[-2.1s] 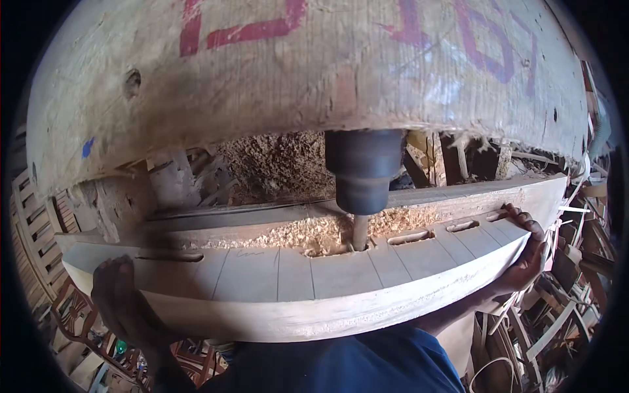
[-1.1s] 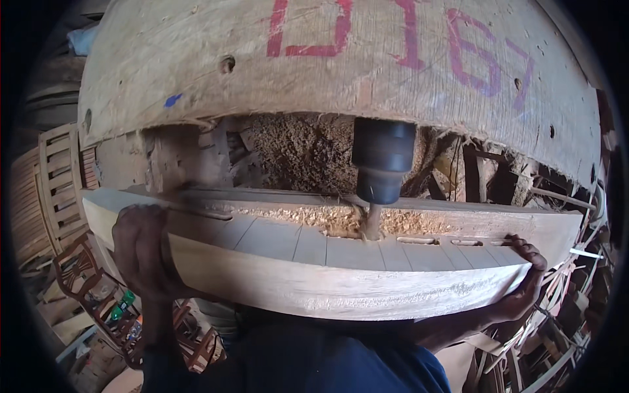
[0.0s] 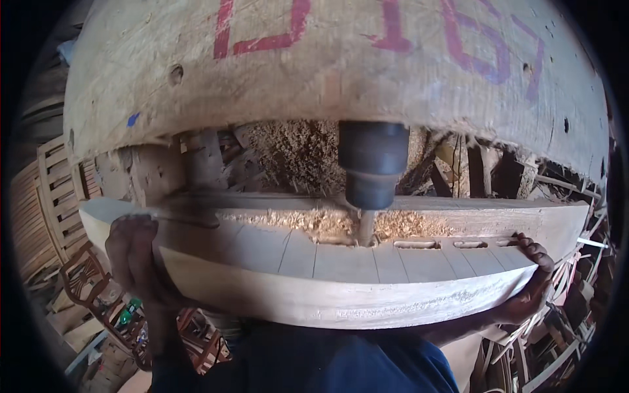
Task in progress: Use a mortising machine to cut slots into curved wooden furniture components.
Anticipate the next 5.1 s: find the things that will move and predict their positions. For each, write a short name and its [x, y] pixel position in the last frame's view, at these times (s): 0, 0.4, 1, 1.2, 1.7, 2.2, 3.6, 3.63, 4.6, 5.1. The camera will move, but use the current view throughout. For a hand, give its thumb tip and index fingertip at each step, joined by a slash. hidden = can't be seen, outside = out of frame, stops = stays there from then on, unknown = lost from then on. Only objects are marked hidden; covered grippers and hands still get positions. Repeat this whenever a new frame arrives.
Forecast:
curved wooden rail with slots: [319, 283] [339, 284] [342, 282] [350, 282] [327, 283] [343, 286] [333, 261] [335, 260] [288, 292] [284, 285]
left hand: [187, 260]/[145, 219] [208, 272]/[178, 239] [199, 264]/[156, 222] [223, 268]/[179, 233] [164, 249]/[150, 226] [217, 268]/[177, 233] [284, 287]/[196, 238] [282, 286]/[193, 240] [234, 276]/[186, 289] [176, 247]/[129, 226]
right hand: [548, 284]/[533, 257] [549, 266]/[539, 248] [549, 270]/[536, 258] [549, 259]/[540, 245] [551, 284]/[541, 260] [561, 256]/[546, 240] [557, 230]/[547, 224] [556, 229]/[546, 224] [481, 307]/[492, 286] [394, 311]/[437, 312]

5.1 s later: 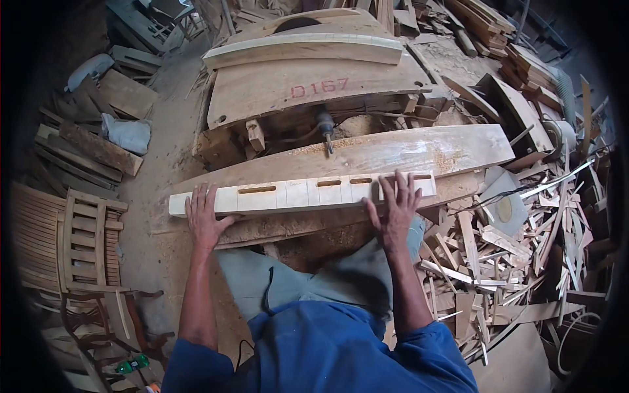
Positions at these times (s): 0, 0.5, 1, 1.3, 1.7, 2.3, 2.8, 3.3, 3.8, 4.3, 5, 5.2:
curved wooden rail with slots: [305, 195] [321, 195] [326, 180] [329, 182] [329, 174] [328, 169] [327, 168] [327, 163] [326, 162] [325, 157] [323, 157] [323, 163]
left hand: [231, 219]/[212, 186] [253, 226]/[232, 194] [275, 202]/[258, 168] [287, 208]/[268, 160] [283, 183]/[267, 157] [263, 187]/[254, 173] [262, 186]/[255, 170] [261, 181]/[254, 166] [262, 175]/[256, 164] [263, 174]/[256, 162] [283, 176]/[266, 150] [285, 193]/[267, 155]
right hand: [369, 198]/[385, 177] [384, 204]/[400, 173] [398, 189]/[396, 149] [409, 180]/[411, 148] [411, 168]/[413, 147] [413, 158]/[412, 142] [413, 159]/[416, 142] [422, 152]/[420, 141] [405, 172]/[424, 140] [415, 150]/[421, 133] [395, 143]/[411, 136] [400, 137]/[412, 137]

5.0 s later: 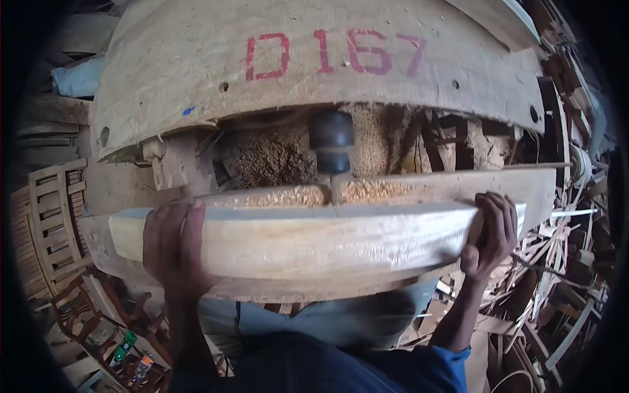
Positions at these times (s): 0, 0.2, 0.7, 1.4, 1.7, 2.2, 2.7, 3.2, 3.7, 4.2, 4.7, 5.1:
curved wooden rail with slots: [319, 241] [318, 240] [309, 268] [309, 255] [309, 254] [307, 257] [308, 247] [306, 244] [307, 258] [311, 257] stops
left hand: [238, 245]/[197, 201] [245, 262]/[203, 203] [215, 272]/[181, 226] [197, 255]/[170, 220] [192, 257]/[163, 223] [191, 262]/[161, 228] [192, 261]/[164, 232] [199, 257]/[167, 229] [203, 259]/[177, 218] [195, 258]/[169, 228] [195, 261]/[171, 232] [191, 262]/[165, 234]
right hand: [464, 246]/[482, 198] [474, 224]/[482, 199] [450, 274]/[459, 237] [459, 269]/[463, 228] [456, 272]/[465, 230] [477, 293]/[485, 244] [479, 268]/[488, 225] [455, 212]/[472, 185] [454, 255]/[464, 235] [478, 281]/[482, 237] [489, 290]/[491, 239] [495, 281]/[493, 227]

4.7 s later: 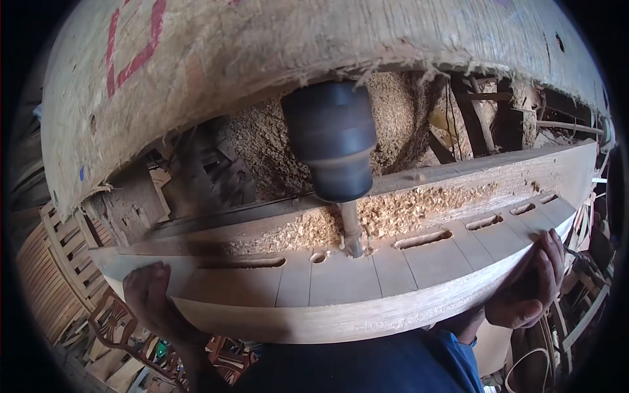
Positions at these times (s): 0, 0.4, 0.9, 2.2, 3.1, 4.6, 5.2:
curved wooden rail with slots: [322, 301] [322, 298] [322, 292] [335, 302] [325, 291] [339, 298] [337, 290]
left hand: [197, 289]/[161, 268] [194, 289]/[156, 270] [205, 289]/[162, 272] [202, 289]/[163, 269] [205, 288]/[170, 272] [204, 290]/[171, 272] [211, 292]/[171, 273]
right hand: [533, 318]/[546, 251] [541, 313]/[552, 240] [545, 232]/[545, 180] [536, 311]/[546, 249] [524, 224]/[538, 185] [548, 285]/[552, 223] [548, 222]/[548, 176]

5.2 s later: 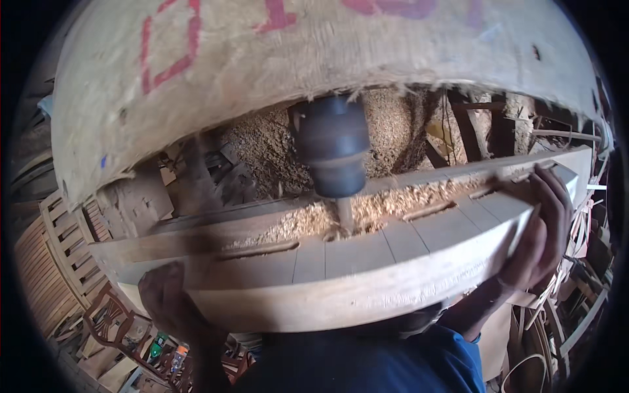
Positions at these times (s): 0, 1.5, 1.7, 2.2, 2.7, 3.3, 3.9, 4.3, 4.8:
curved wooden rail with slots: [332, 282] [322, 293] [327, 287] [332, 278] [331, 278] [359, 273] [362, 287] [366, 288] [345, 297]
left hand: [212, 287]/[174, 267] [210, 277]/[174, 251] [205, 281]/[172, 250] [245, 296]/[188, 268] [229, 278]/[177, 247] [246, 310]/[201, 265] [240, 327]/[205, 276] [237, 324]/[205, 279] [225, 327]/[192, 285]
right hand: [535, 223]/[536, 181] [517, 266]/[521, 235] [536, 260]/[531, 220] [548, 210]/[543, 175] [538, 246]/[533, 210] [564, 166]/[560, 163] [560, 168]/[558, 167] [558, 173]/[557, 171] [556, 177]/[554, 175]

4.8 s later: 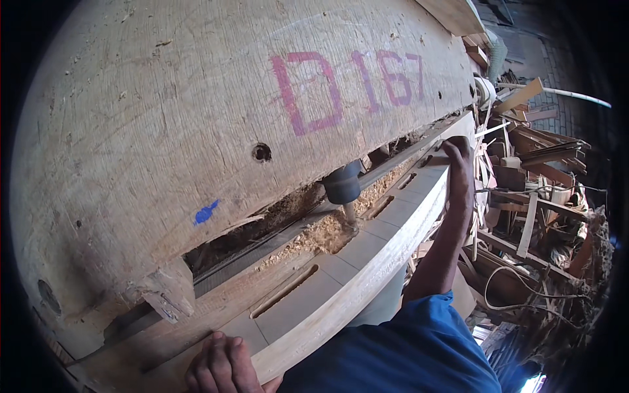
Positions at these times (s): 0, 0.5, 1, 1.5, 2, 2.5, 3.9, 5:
curved wooden rail with slots: [352, 277] [348, 274] [343, 263] [345, 262] [350, 264] [353, 256] [348, 265] [365, 270]
left hand: [280, 361]/[236, 339] [277, 361]/[234, 331] [266, 360]/[228, 324] [256, 364]/[211, 337] [251, 358]/[208, 329] [237, 351]/[194, 330] [202, 364]/[141, 350] [249, 367]/[196, 371]
right hand: [447, 144]/[445, 142] [444, 148]/[446, 146] [447, 135]/[444, 133] [450, 131]/[444, 130] [453, 131]/[446, 129] [454, 136]/[449, 135] [456, 159]/[451, 157] [462, 132]/[455, 120]

